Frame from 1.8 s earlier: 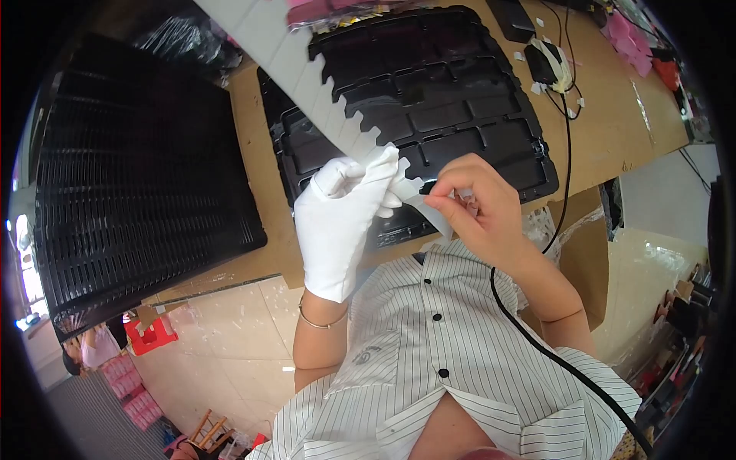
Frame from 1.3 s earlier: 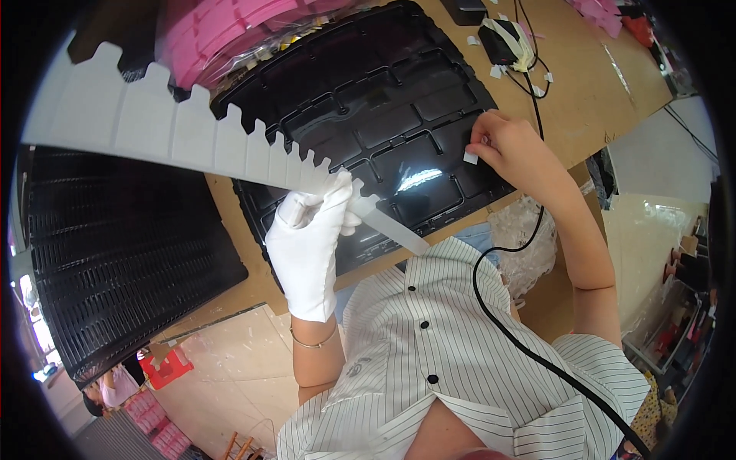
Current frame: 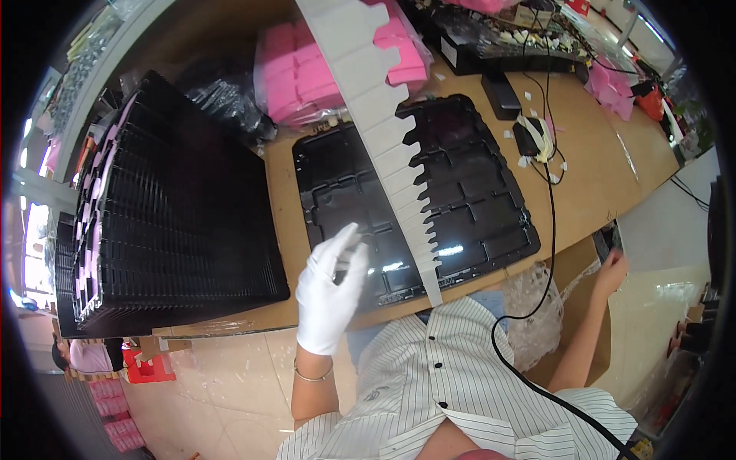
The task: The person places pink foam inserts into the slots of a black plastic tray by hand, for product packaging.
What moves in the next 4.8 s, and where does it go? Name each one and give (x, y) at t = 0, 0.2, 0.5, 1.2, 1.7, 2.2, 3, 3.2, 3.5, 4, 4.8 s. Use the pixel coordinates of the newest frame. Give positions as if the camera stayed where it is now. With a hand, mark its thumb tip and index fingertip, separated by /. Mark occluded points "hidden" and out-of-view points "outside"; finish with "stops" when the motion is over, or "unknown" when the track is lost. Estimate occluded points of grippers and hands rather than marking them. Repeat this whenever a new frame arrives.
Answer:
pink foam insert sheet: (322, 63) (322, 63) (322, 63) (333, 45) (350, 68) (388, 160) (406, 197) (414, 197) (414, 197) (414, 197) (418, 201)
left hand: (370, 252)/(359, 225) (359, 223)/(355, 207) (367, 218)/(364, 201) (399, 96)/(391, 71) (375, 113)/(361, 92) (343, 240)/(326, 206) (335, 286)/(346, 267) (342, 277)/(338, 266) (379, 169)/(376, 156) (342, 177)/(341, 164) (349, 258)/(303, 215)
right hand: (611, 253)/(615, 254) (538, 116)/(537, 105) (424, 74)/(418, 58) (394, 35)/(397, 31) (471, 84)/(468, 81) (506, 184)/(505, 181) (512, 243)/(511, 232) (526, 202)/(522, 194) (429, 136)/(429, 130) (465, 131)/(463, 126) (509, 228)/(507, 171)

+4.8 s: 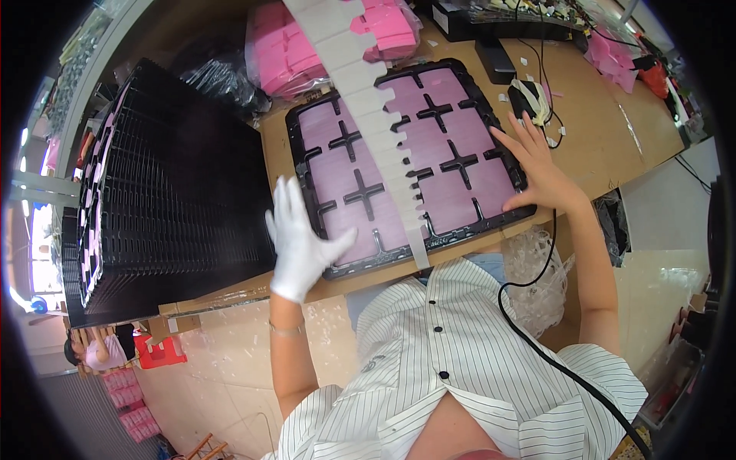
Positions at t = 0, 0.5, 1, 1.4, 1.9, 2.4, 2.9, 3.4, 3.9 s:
white notched tape strip: (375, 127) (375, 127) (375, 127) (375, 127) (375, 127) (375, 127) (375, 127) (312, 172) (275, 180)
black plastic tray: (408, 163) (389, 154) (99, 178) (104, 185) (93, 182) (97, 182) (97, 182) (97, 182) hidden
pink foam insert sheet: (408, 163) (389, 154) (97, 175) (103, 180) (90, 179) (95, 182) (95, 182) (95, 182) hidden
left hand: (344, 223)/(297, 183) (320, 234)/(285, 209) (75, 309)/(66, 296) (93, 197)/(88, 173) (129, 211)/(116, 162) (126, 218)/(113, 171) (394, 191)/(345, 141) (342, 180)/(340, 182) (298, 188)/(302, 195)
right hand: (503, 191)/(499, 134) (527, 159)/(526, 127) (554, 153)/(548, 124) (539, 154)/(530, 129) (532, 163)/(515, 140) (526, 174)/(504, 153) (457, 202)/(447, 190) (383, 210)/(382, 202) (342, 137)/(343, 132)

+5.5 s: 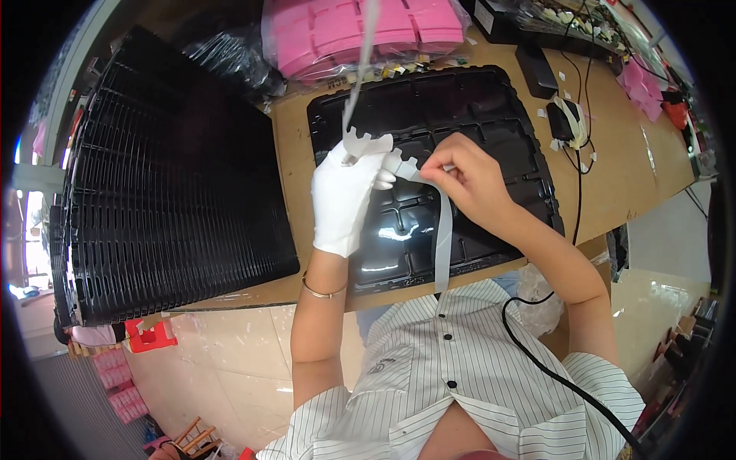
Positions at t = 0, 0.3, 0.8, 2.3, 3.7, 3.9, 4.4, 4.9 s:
white notched tape strip: (354, 138) (342, 135) (350, 114) (504, 67) (339, 204) (278, 210) (340, 210) (327, 213)
small tape piece: (416, 175) (485, 98) (498, 94) hidden hidden hidden hidden hidden
left hand: (379, 147)/(381, 140) (373, 147)/(375, 138) (399, 120)/(398, 122) (501, 73)/(491, 73) (349, 247)/(352, 246) (323, 251)/(324, 248) (337, 250)/(335, 244) (335, 244)/(333, 236)
right hand: (426, 178)/(428, 173) (487, 83)/(490, 85) (494, 83)/(490, 86) (498, 111)/(490, 103) (400, 271)/(401, 265) (394, 257)/(394, 251) (394, 228)/(399, 220) (401, 242)/(410, 235)

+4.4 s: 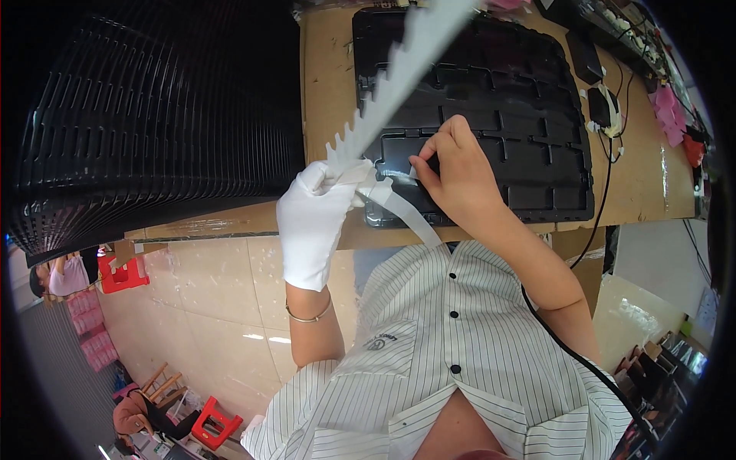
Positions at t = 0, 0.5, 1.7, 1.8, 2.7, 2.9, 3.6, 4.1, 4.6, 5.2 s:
white notched tape strip: (362, 132) (346, 135) (391, 148) (399, 152) (452, 143) (396, 147) (351, 120) (572, 68) stops
left hand: (355, 175)/(353, 168) (354, 168)/(352, 159) (382, 172)/(378, 160) (386, 173)/(382, 159) (462, 159)/(457, 153) (456, 158)/(449, 153) (470, 228)/(467, 214) (474, 228)/(483, 209) (433, 169)/(440, 159) (502, 23)/(507, 1)
right hand: (422, 163)/(430, 155) (434, 178)/(444, 172) (462, 159)/(462, 154) (462, 165)/(459, 159) (557, 173)/(565, 172) (557, 172)/(565, 171) (565, 258)/(565, 253) (619, 100)/(621, 96) outside outside

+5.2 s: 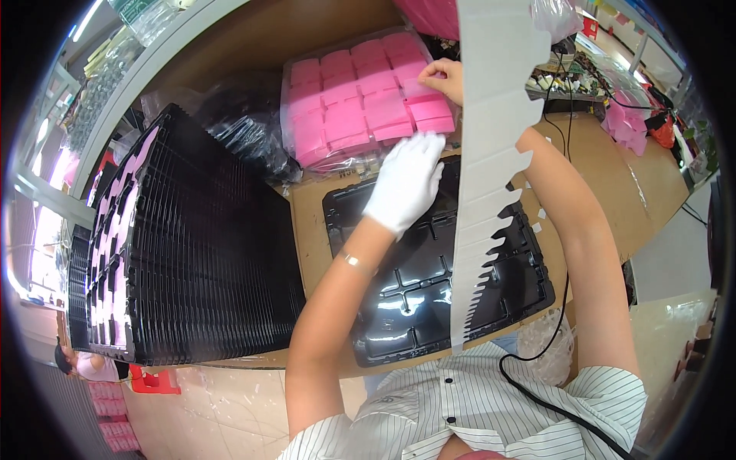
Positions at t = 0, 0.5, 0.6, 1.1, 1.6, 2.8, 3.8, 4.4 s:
pink foam insert sheet: (362, 94) (378, 114) (374, 116) (416, 185) (424, 248) (430, 258) (436, 259) (429, 251)
left hand: (434, 164)/(433, 140) (432, 191)/(405, 158) (366, 186)/(368, 171) (366, 198)/(372, 190) (398, 297)/(387, 263) (397, 229)/(391, 218) (375, 300)/(353, 262) (365, 328)/(323, 294)
right hand: (417, 89)/(420, 86) (476, 140)/(461, 140) (474, 137)/(459, 136) (537, 182)/(525, 172) (532, 241)/(524, 233) (457, 210)/(455, 198) (517, 270)/(506, 229) (552, 240)/(549, 207)

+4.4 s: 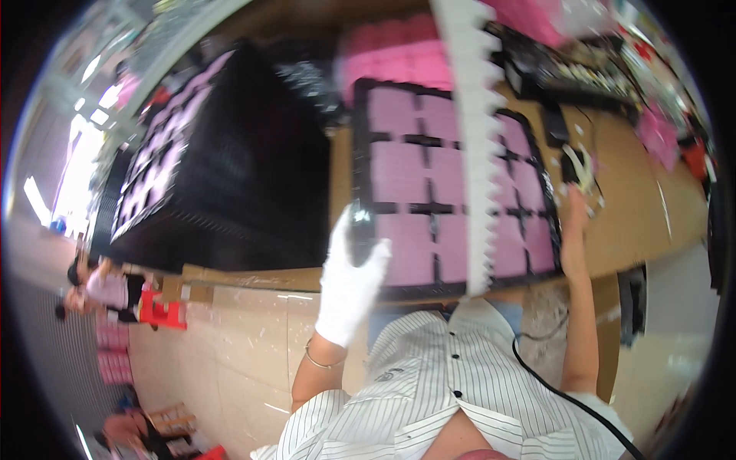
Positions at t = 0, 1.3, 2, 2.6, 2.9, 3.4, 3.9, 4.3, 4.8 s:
white notched tape strip: (480, 144) (480, 144) (409, 173) (330, 192) (329, 181) (353, 182) (336, 172) (353, 153) (360, 139)
black plastic tray: (454, 184) (149, 130) hidden hidden hidden hidden hidden hidden hidden
pink foam insert sheet: (452, 184) (152, 125) hidden hidden hidden hidden hidden hidden hidden
small tape piece: hidden hidden hidden (399, 198) (399, 164) (397, 162) hidden hidden hidden
left hand: (382, 243)/(351, 208) (203, 182)/(198, 125) (445, 209)/(440, 208) (346, 192)/(347, 194) (341, 194)/(340, 196) (357, 196)/(352, 197) (351, 165)/(351, 161) (363, 159)/(360, 152) (369, 151)/(368, 142)
right hand: (570, 215)/(572, 186) (575, 240)/(565, 215) (464, 269)/(465, 256) (406, 202)/(404, 197) (407, 164)/(408, 163) (403, 156)/(407, 153) (413, 221)/(410, 217) (407, 163)/(405, 156) (419, 158)/(417, 154)

